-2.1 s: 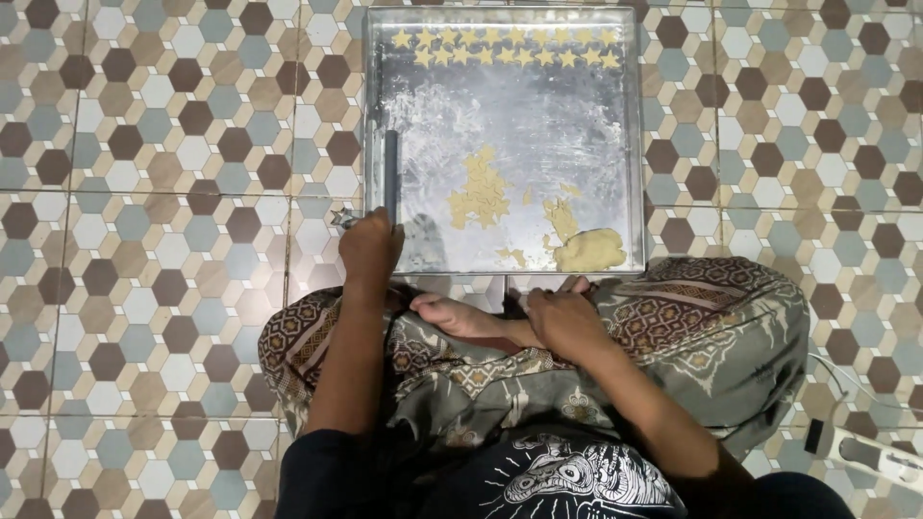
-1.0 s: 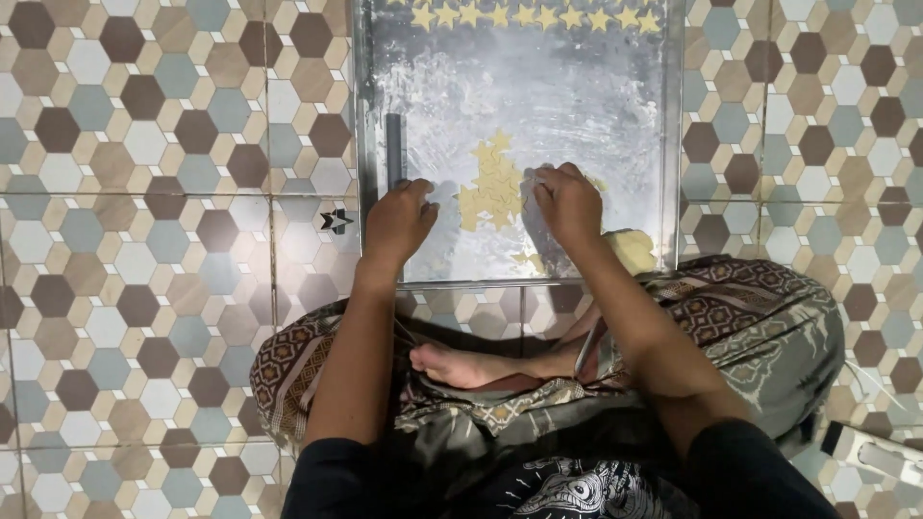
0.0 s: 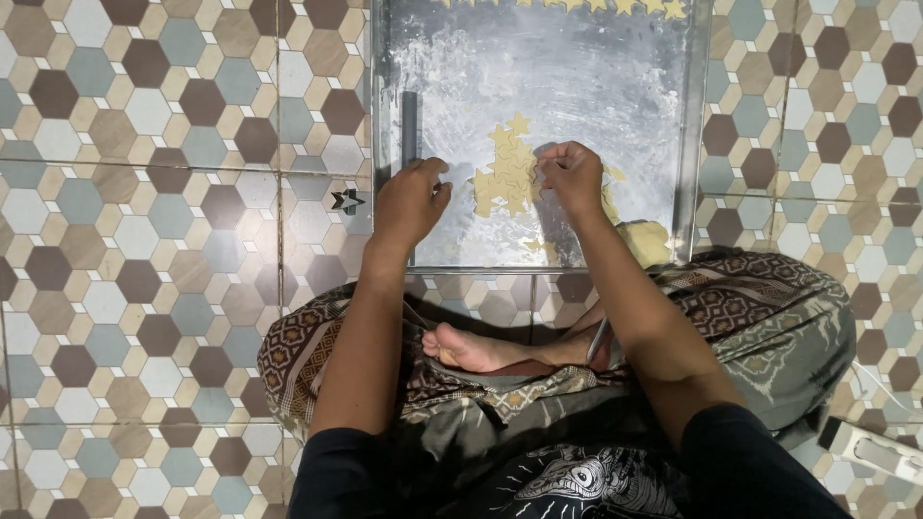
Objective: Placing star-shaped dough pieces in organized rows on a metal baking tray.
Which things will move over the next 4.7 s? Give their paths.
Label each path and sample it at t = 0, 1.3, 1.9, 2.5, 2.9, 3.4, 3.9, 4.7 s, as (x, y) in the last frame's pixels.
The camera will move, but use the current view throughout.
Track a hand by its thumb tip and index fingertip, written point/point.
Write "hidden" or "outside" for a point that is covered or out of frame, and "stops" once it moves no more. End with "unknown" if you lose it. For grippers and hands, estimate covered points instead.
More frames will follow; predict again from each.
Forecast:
thin dough scrap: (538, 169) (539, 170) (535, 165) (536, 167) (538, 162) (538, 160) (536, 157) (527, 124)
right hand: (543, 162)/(542, 159) (541, 169)/(546, 164) (536, 166)/(542, 168) (539, 167)/(543, 168) (541, 167)/(543, 168) (540, 166)/(547, 166) (537, 162)/(549, 160) (523, 147)/(519, 123)

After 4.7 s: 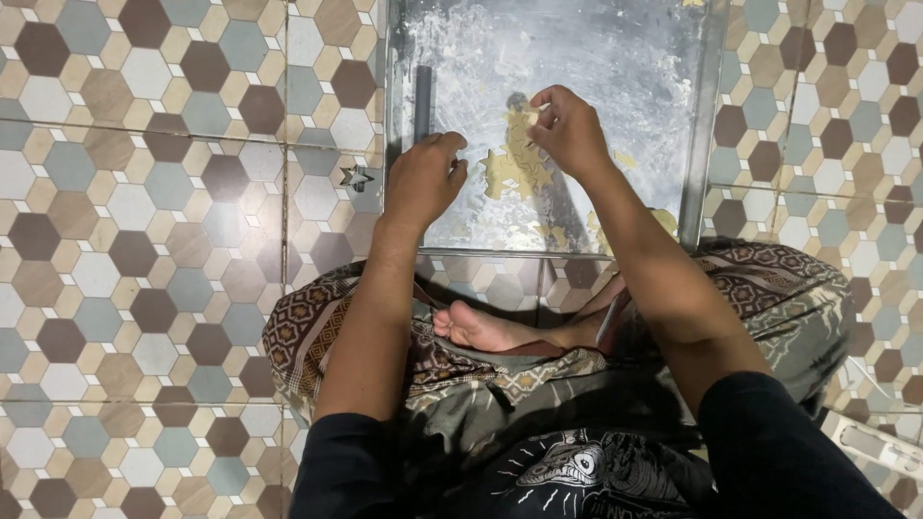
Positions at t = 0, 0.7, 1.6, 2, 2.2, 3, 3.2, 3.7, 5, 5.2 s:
jagged dough scrap: (558, 235) (558, 235) (558, 235) (558, 235) (558, 235) (558, 235) (558, 235) (558, 232) (585, 214) (621, 182)
right hand: (535, 133)/(533, 109) (546, 136)/(544, 139) (600, 141)/(601, 139) (610, 173)/(607, 167) (589, 166)/(582, 155) (586, 173)/(582, 173) (579, 183)/(579, 176) (565, 242)/(575, 237) (582, 218)/(591, 218) (617, 193)/(622, 195)

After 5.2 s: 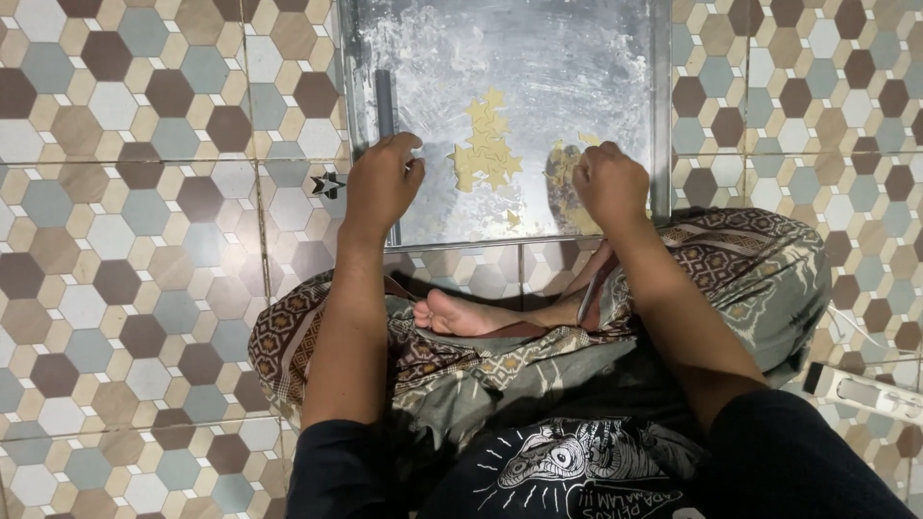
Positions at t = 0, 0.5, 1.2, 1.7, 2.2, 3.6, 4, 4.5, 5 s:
star-shaped dough piece: (493, 99) (493, 99) (493, 99) (493, 99) (493, 99) (506, 89) (508, 86) (512, 92) (514, 97)
small dough scrap: (512, 219) (515, 216) (607, 169) (604, 155) (607, 152) hidden hidden hidden hidden
left hand: (414, 162)/(416, 146) (416, 162)/(418, 146) (417, 162)/(419, 145) (442, 166)/(444, 150) (440, 163)/(443, 148) (432, 158)/(434, 139) stops
right hand: (582, 175)/(587, 176) (515, 223)/(520, 222) (608, 176)/(610, 171) (605, 159)/(600, 151) (603, 158)/(613, 146) (521, 99)/(512, 89) (519, 99)/(514, 92) (505, 103)/(508, 95) (508, 100)/(513, 102)

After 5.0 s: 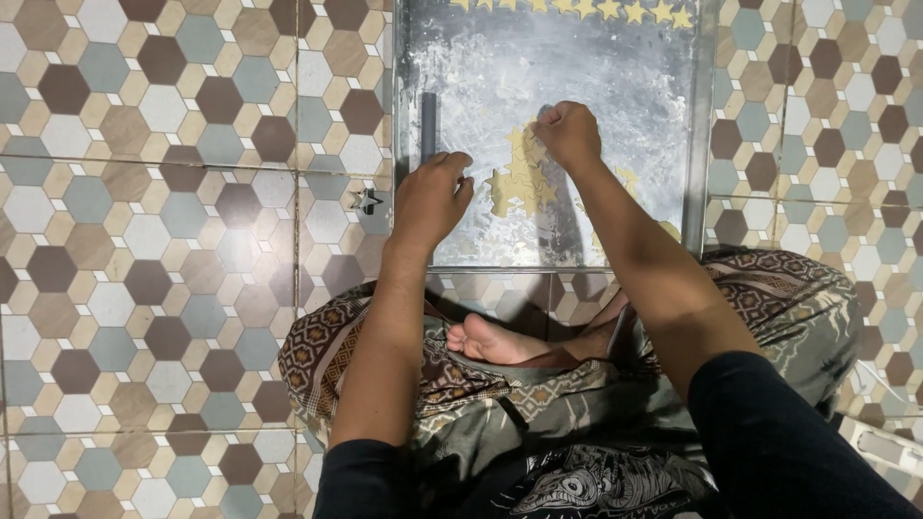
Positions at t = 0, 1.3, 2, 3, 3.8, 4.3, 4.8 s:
star-shaped dough piece: (545, 123) (530, 187) (463, 42) outside stops
left hand: (462, 181)/(466, 164) (527, 187)/(523, 187) (465, 43)/(458, 37) outside outside (465, 122)/(471, 87) (492, 179)/(488, 168)
right hand: (540, 126)/(545, 128) (543, 191)/(539, 167) (593, 181)/(594, 165) (560, 178)/(556, 162) (559, 180)/(556, 163) (585, 164)/(582, 164) (577, 196)/(573, 178)

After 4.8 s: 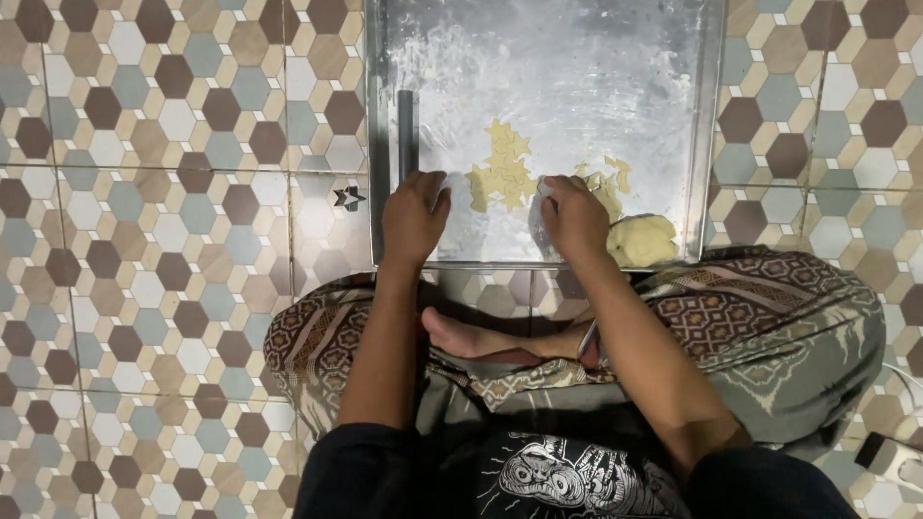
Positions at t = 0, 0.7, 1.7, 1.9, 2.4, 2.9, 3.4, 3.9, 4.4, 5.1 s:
star-shaped dough piece: (526, 186) (526, 186) (525, 194) (527, 192) (526, 187) (590, 171) (696, 37) (689, 20) (692, 7) (700, 8)
left hand: (446, 193)/(444, 181) (450, 199)/(455, 181) (446, 197)/(451, 180) (446, 198)/(450, 180) (445, 198)/(450, 180) (444, 197)/(450, 178) (452, 189)/(452, 168) (457, 184)/(458, 163) stops
right hand: (548, 203)/(546, 183) (543, 200)/(530, 181) (528, 210)/(531, 192) (522, 211)/(531, 193) (524, 194)/(534, 182) (583, 178)/(599, 155) (699, 58)/(693, 33) (669, 85)/(683, 59) (689, 57)/(698, 24) (669, 61)/(681, 41)

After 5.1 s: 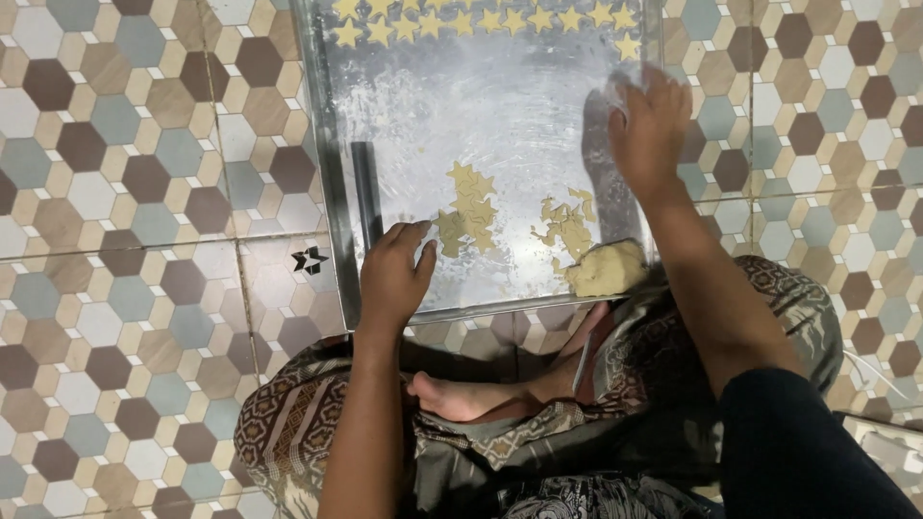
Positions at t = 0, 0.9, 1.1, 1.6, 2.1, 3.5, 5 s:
left hand: (430, 247)/(426, 227) (416, 263)/(416, 242) stops
right hand: (614, 111)/(623, 93) (504, 244)/(500, 221) (502, 240)/(499, 220) (506, 230)/(500, 218) (508, 231)/(502, 219) (491, 228)/(498, 216) (491, 222)/(500, 215)

